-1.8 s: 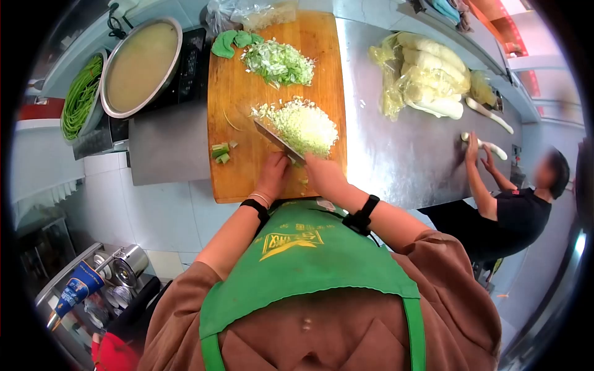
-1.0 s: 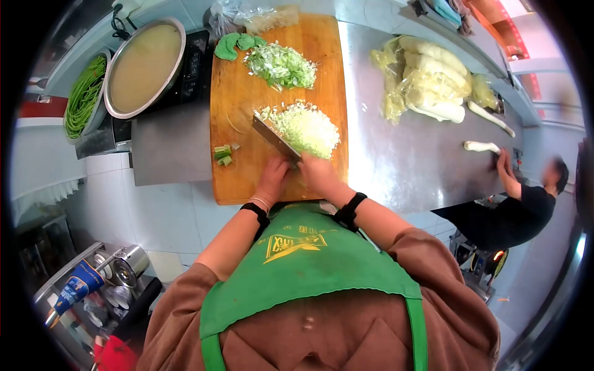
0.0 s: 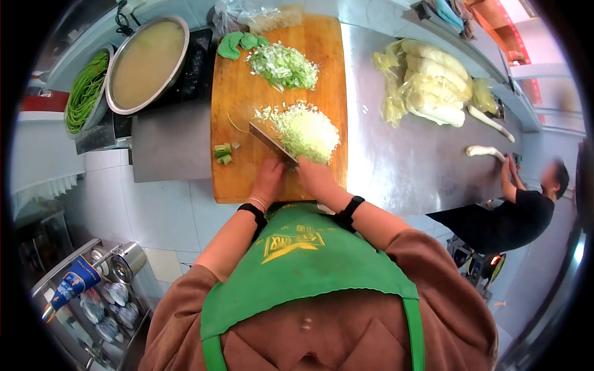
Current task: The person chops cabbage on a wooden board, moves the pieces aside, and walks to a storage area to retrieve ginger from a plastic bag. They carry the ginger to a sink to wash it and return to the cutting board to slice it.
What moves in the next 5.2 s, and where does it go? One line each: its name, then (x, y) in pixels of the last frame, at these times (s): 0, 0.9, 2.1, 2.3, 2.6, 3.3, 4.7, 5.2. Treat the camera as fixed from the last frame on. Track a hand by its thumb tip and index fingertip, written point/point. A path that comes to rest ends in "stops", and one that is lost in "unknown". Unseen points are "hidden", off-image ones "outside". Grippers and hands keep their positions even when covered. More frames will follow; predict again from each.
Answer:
steel cleaver with black handle: (272, 144) (270, 152) (291, 158) (297, 179) (305, 170) (313, 167) (305, 149) (301, 143)
left hand: (284, 167)/(284, 163) (282, 176)/(282, 171) (278, 180)/(280, 167) (273, 185)/(276, 171) (269, 148)/(269, 134) (232, 155)/(234, 148) (279, 141)/(281, 139) (276, 134)/(280, 132)
right hand: (298, 168)/(302, 164) (299, 175)/(302, 172) (322, 175)/(325, 171) (323, 187)/(320, 181) (337, 187)/(335, 180) (341, 186)/(344, 182) (330, 153)/(330, 148) (332, 150)/(328, 144)

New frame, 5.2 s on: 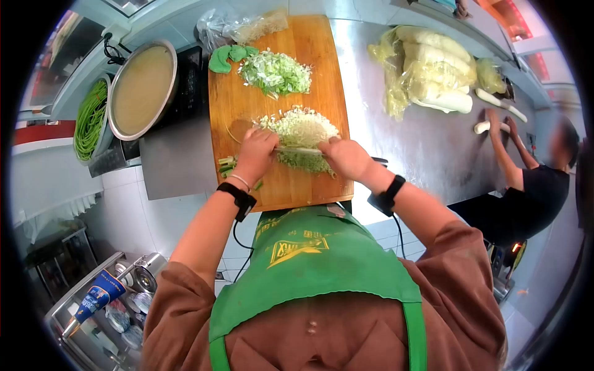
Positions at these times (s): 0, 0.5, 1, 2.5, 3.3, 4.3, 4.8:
steel cleaver with black handle: (297, 150) (300, 159) (304, 173) (300, 144) (300, 151) (300, 143) (300, 127)
left hand: (272, 144)/(275, 142) (274, 157)/(278, 154) (277, 169)/(281, 166) (271, 140)/(274, 137) (273, 139)/(274, 137) (270, 135)/(273, 133) (270, 120)/(271, 117)
right hand: (330, 154)/(325, 148) (332, 164)/(327, 160) (332, 175)/(329, 171) (337, 156)/(340, 150) (334, 162)/(335, 157) (334, 156)/(336, 149) (334, 131)/(335, 127)

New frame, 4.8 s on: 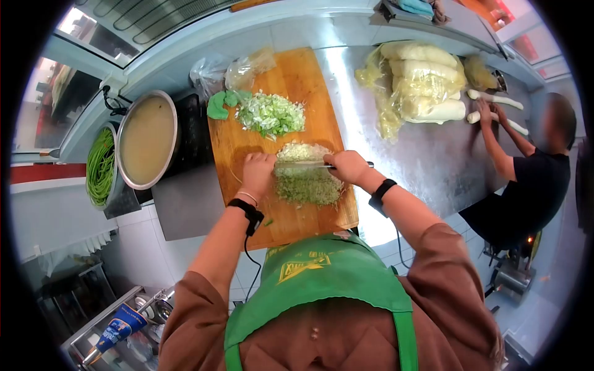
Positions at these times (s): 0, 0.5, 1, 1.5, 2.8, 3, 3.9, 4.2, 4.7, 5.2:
steel cleaver with black handle: (299, 167) (296, 168) (292, 176) (312, 180) (295, 185) (286, 180) (285, 192) (284, 199) (287, 195) (292, 188)
pile of finely chopped pale cabbage: (308, 175) (308, 175) (308, 175) (302, 181) (288, 172) stops
left hand: (271, 163)/(271, 161) (267, 159)/(268, 157) (263, 174)/(265, 171) (265, 181)/(258, 164) (266, 185)/(268, 183) (259, 179)/(259, 179) (256, 188)/(256, 187) (256, 196)/(258, 194) (259, 191)/(261, 189) (266, 185)/(265, 185)
right hand: (332, 166)/(332, 162) (331, 171)/(328, 164) (324, 185)/(324, 178) (343, 208)/(342, 200) (328, 182)/(327, 178) (321, 180)/(320, 175) (318, 196)/(315, 191) (317, 199)/(314, 194) (321, 194)/(318, 191) (322, 188)/(322, 183)

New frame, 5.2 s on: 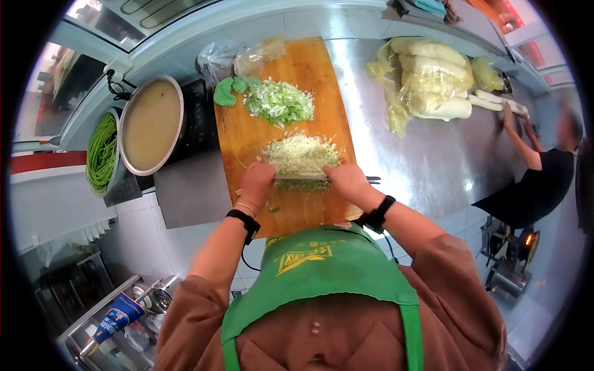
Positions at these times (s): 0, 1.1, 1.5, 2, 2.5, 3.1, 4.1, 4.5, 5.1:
steel cleaver with black handle: (300, 177) (304, 153) (299, 152) (298, 164) (294, 180) (283, 195) (287, 174) (307, 199) (298, 152)
left hand: (273, 173)/(272, 173) (276, 149)/(276, 147) (268, 148)/(271, 146) (270, 162)/(270, 160) (268, 176)/(268, 174) (325, 205)/(328, 181) (239, 171)/(242, 168) (248, 165)/(248, 155) (268, 166)/(265, 149)
right hand: (330, 177)/(331, 173) (336, 154)/(338, 150) (334, 148)/(333, 145) (330, 165)/(329, 161) (329, 184)/(327, 179) (345, 200)/(342, 195) (316, 204)/(318, 200) (347, 215)/(347, 208) (332, 166)/(345, 166)

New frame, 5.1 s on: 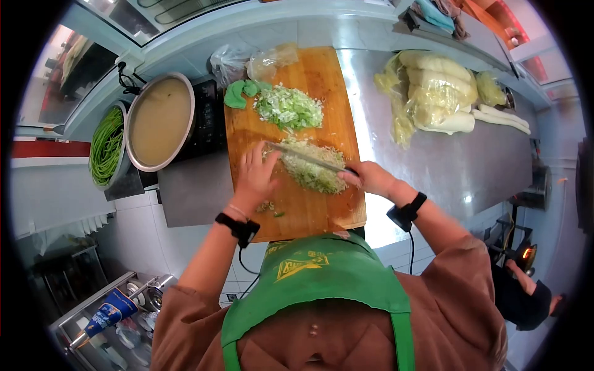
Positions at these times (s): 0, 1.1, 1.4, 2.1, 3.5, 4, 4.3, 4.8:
steel cleaver with black handle: (307, 158) (313, 169) (312, 157) (309, 154) (308, 149) (308, 167) (309, 175) (318, 171)
left hand: (277, 170)/(276, 153) (282, 166)/(283, 165) (282, 154)/(286, 152) (278, 148)/(281, 147) (277, 145)/(280, 143) (280, 160)/(281, 158) (281, 164)/(283, 161) (290, 159)/(291, 157)
right hand: (340, 173)/(352, 174) (338, 176)/(351, 173) (338, 162)/(349, 160) (335, 160)/(346, 157) (337, 150)/(340, 145) (337, 171)/(343, 167) (338, 183)/(344, 179) (347, 181)/(354, 178)

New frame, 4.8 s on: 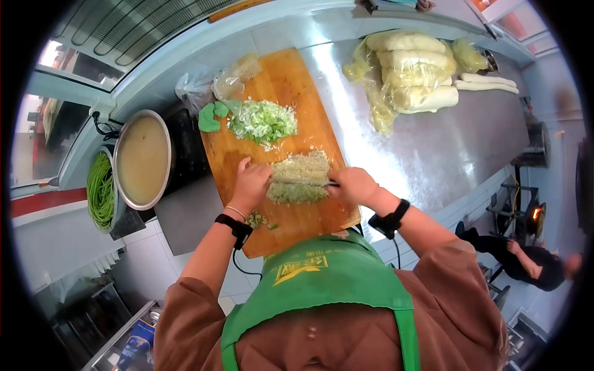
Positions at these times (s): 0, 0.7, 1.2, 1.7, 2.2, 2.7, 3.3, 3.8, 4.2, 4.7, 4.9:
steel cleaver with black handle: (298, 182) (301, 196) (329, 182) (339, 193) (321, 185) (301, 236) (225, 232) (217, 211) (240, 198) hidden hidden
pile of finely chopped pale cabbage: (300, 176) (300, 176) (299, 181) (282, 182) (282, 182) (282, 182) (282, 182) (282, 182) (282, 182) hidden hidden
handful of green stalk scraps: (255, 220) (255, 220) (255, 220) (255, 220) (255, 220) (240, 228) (186, 230) (155, 254) (177, 332) outside outside
left hand: (269, 175)/(269, 173) (318, 199)/(315, 176) (279, 183)/(280, 167) (300, 186)/(314, 165) (252, 212)/(239, 197) (252, 218)/(244, 203) (207, 213)/(201, 204) (160, 227)/(161, 223) (178, 310)/(179, 307) (210, 364)/(209, 362) outside
right hand: (329, 186)/(336, 181) (342, 197)/(341, 195) (364, 209)/(370, 202) (362, 228)/(364, 225) (329, 224)/(333, 212) (304, 269)/(306, 269) (245, 268)/(249, 262) (258, 242)/(251, 229) (275, 219)/(268, 211) (187, 294)/(186, 292) (189, 303)/(190, 301)

